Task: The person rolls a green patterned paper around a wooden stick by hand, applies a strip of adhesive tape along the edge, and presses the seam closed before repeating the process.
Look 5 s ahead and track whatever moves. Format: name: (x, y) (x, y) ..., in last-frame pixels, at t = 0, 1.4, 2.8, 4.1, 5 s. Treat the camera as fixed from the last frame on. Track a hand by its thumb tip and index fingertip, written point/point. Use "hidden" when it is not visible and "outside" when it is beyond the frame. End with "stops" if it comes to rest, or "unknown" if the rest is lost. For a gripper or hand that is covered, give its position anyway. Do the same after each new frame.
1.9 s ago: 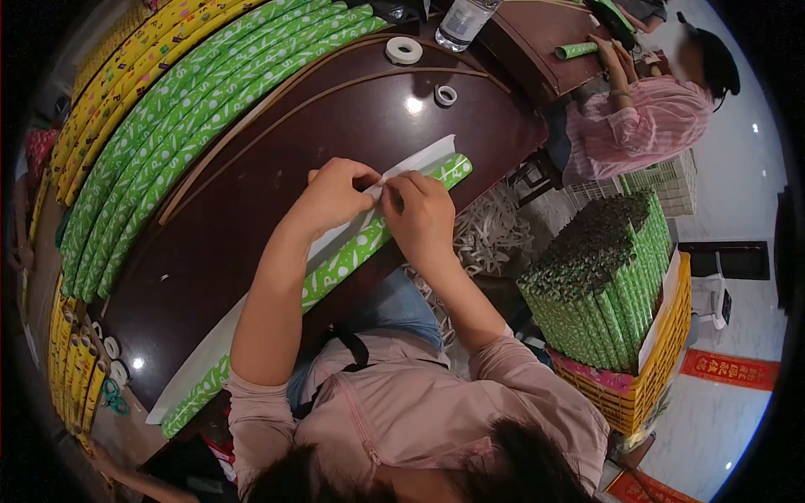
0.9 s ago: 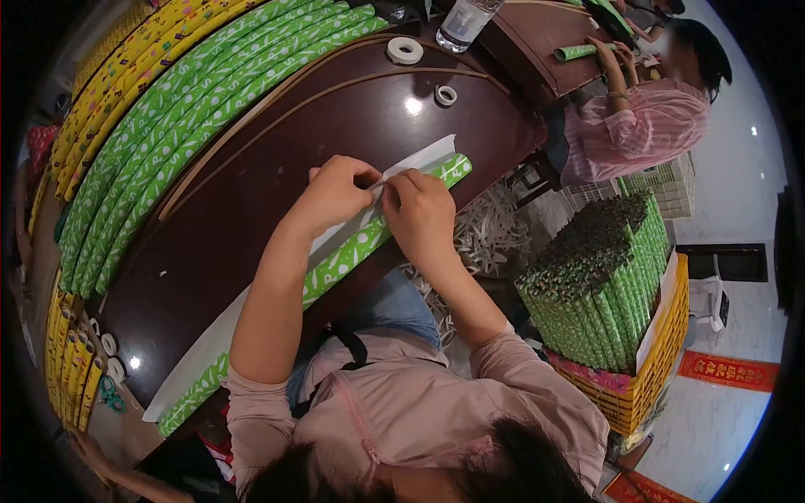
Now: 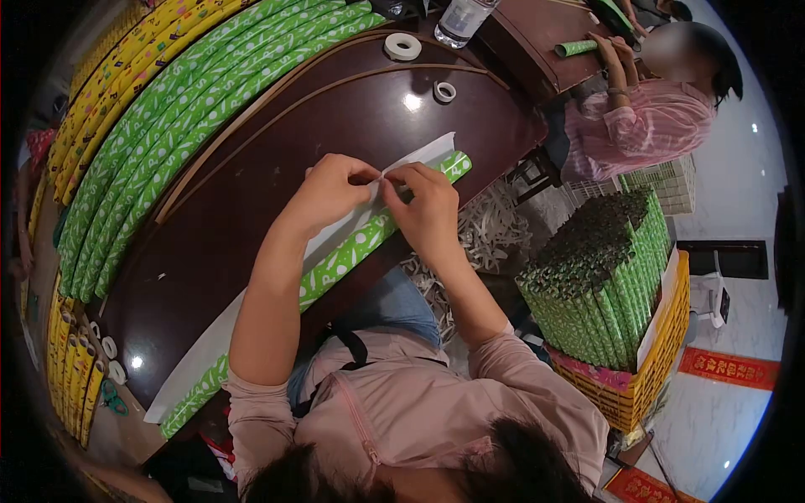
right hand: (388, 185)/(392, 176) (409, 156)/(408, 147) (400, 184)/(391, 176) (402, 186)/(398, 177) (389, 193)/(392, 186)

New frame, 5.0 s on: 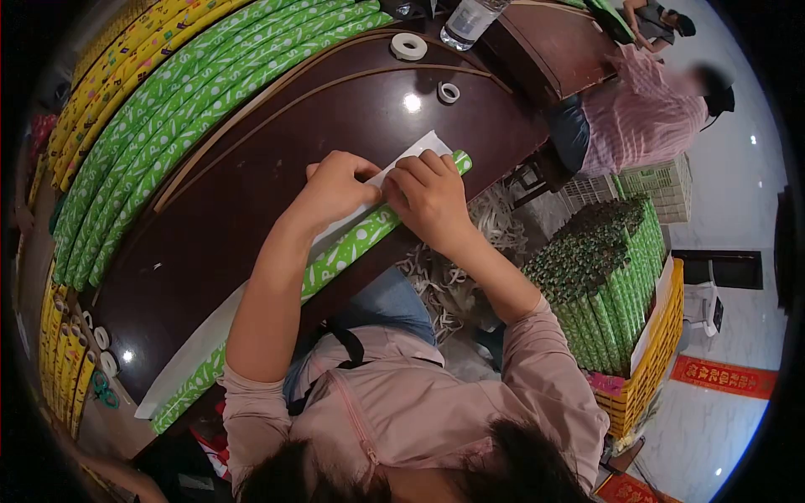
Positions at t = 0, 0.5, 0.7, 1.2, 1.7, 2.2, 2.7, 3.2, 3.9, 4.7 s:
green patterned paper roll with loose flap: (322, 269) (321, 270) (320, 270) (326, 266) (334, 259) (336, 257) (337, 260) (339, 252) (350, 249) (363, 233)
white tape backing strip: hidden (389, 177) (415, 149) (569, 111) hidden hidden hidden hidden hidden hidden
left hand: (375, 201)/(375, 177) (375, 200)/(373, 178) (375, 199)/(375, 177) (370, 192)/(376, 177) (373, 193)/(380, 170) (373, 194)/(381, 171) (385, 209)/(403, 185) (391, 213)/(411, 190) (405, 231)/(417, 199) (371, 243)/(361, 212)
right hand: (392, 190)/(395, 182) (395, 178)/(398, 173) (418, 152)/(424, 148) (572, 111)/(574, 117) (537, 164)/(540, 148) (436, 150)/(424, 121) (462, 173)/(454, 160) (416, 222)/(420, 199) (423, 222)/(425, 210) (417, 221)/(420, 192)

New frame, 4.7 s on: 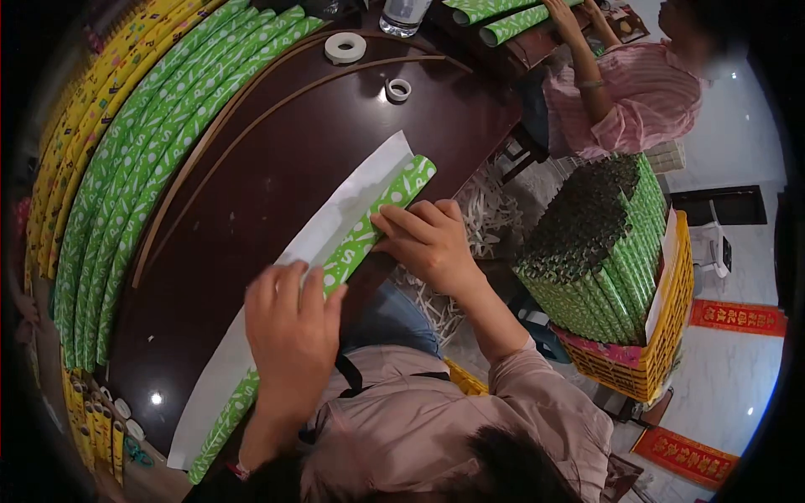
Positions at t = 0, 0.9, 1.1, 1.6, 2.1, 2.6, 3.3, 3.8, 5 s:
green patterned paper roll with loose flap: (324, 280) (319, 292) (320, 292) (316, 293) (313, 299) (314, 299) (314, 294) (313, 303) (313, 300)
left hand: (333, 292)/(315, 264) (300, 337)/(286, 306) (297, 338)/(287, 306) unknown
right hand: (385, 247)/(379, 219) (397, 146)/(393, 114) (398, 144)/(395, 110) (397, 141)/(394, 104) (395, 137)/(393, 101) (393, 141)/(392, 103) (393, 138)/(394, 103) (400, 162)/(403, 115) (396, 143)/(402, 103)

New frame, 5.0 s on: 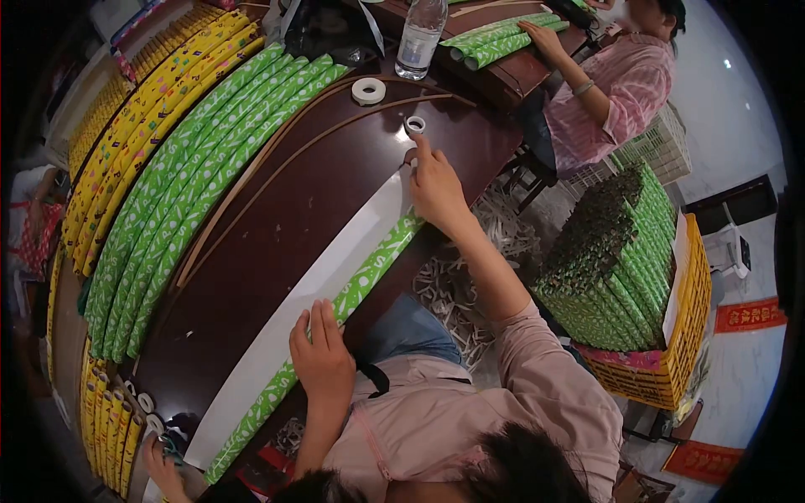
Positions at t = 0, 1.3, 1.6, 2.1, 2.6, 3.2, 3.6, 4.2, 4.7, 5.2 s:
green patterned paper roll with loose flap: (347, 297) (282, 361) (283, 351) (325, 307) (331, 302) (319, 319) (292, 349) (291, 353) (296, 347) (307, 334)
long thin brown strip: (279, 163) (279, 163) (279, 163) (279, 163) (276, 195) stops
finished green patterned tube: hidden hidden (515, 71) (515, 71) (515, 71) (423, 77) (333, 125) (120, 243) (133, 237) (144, 221)
left hand: (334, 331)/(324, 301) (267, 406)/(244, 386) (254, 412)/(234, 394) (259, 401)/(243, 384) (268, 397)/(252, 381) stops
right hand: (415, 168)/(417, 135) (375, 274)/(368, 249) (369, 269)/(361, 242) (375, 272)/(372, 243) (277, 200)/(263, 192) (434, 85)/(411, 67) (365, 123)/(327, 112) (155, 233)/(136, 227) (157, 241)/(139, 231) (159, 235)/(143, 228)

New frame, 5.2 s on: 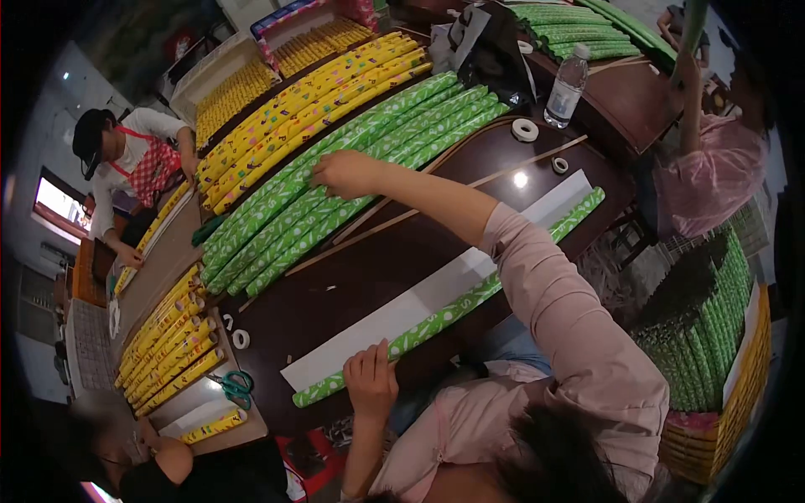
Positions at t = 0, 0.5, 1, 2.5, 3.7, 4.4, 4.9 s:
green patterned paper roll with loose flap: (453, 311) (456, 307) (457, 308) (443, 325) (486, 293) (460, 310) (431, 333)
long thin brown strip: (434, 205) (434, 205) (434, 205) (438, 204) (518, 327) (444, 374) (458, 390)
right hand: (329, 196)/(314, 186) (333, 200)/(318, 191) (336, 205)/(321, 196) (424, 218)/(424, 210) (509, 367)/(499, 348) (438, 395)/(423, 389) (344, 371)/(347, 357)

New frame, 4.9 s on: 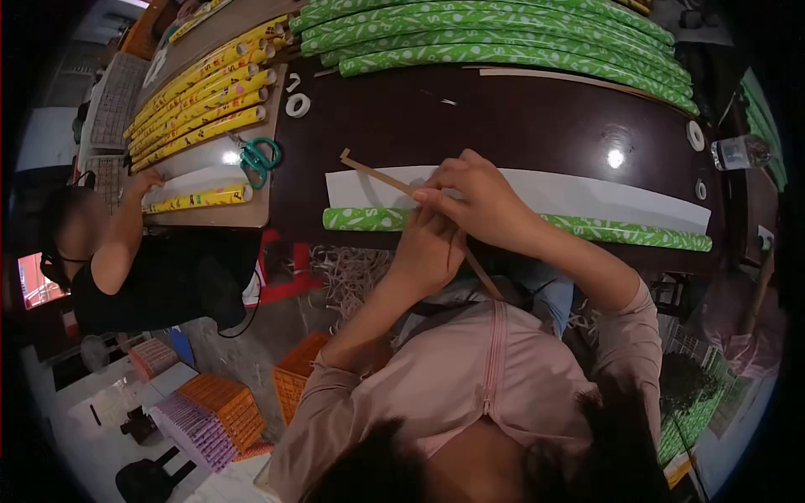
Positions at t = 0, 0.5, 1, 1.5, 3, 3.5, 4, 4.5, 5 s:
green patterned paper roll with loose flap: (535, 225) (513, 221) (557, 218) (578, 212) (491, 203) (482, 202) (483, 207) (492, 208) (494, 207)
long thin brown strip: (498, 297) (573, 263) (585, 259) (583, 244) (490, 220) (482, 222) (653, 275) (513, 254) (480, 229)
left hand: (463, 234)/(467, 211) (451, 234)/(470, 197) (462, 227)/(476, 190) (458, 224)/(472, 192) (381, 219)/(379, 193) (374, 218)/(377, 196) stops
right hand: (420, 201)/(429, 187) (536, 156)/(531, 164) (554, 229)/(554, 217) (555, 208)/(558, 205) (386, 180)/(395, 185) (381, 182)/(389, 177) (660, 225)/(649, 211) (445, 182)/(436, 194) (378, 183)/(388, 182)

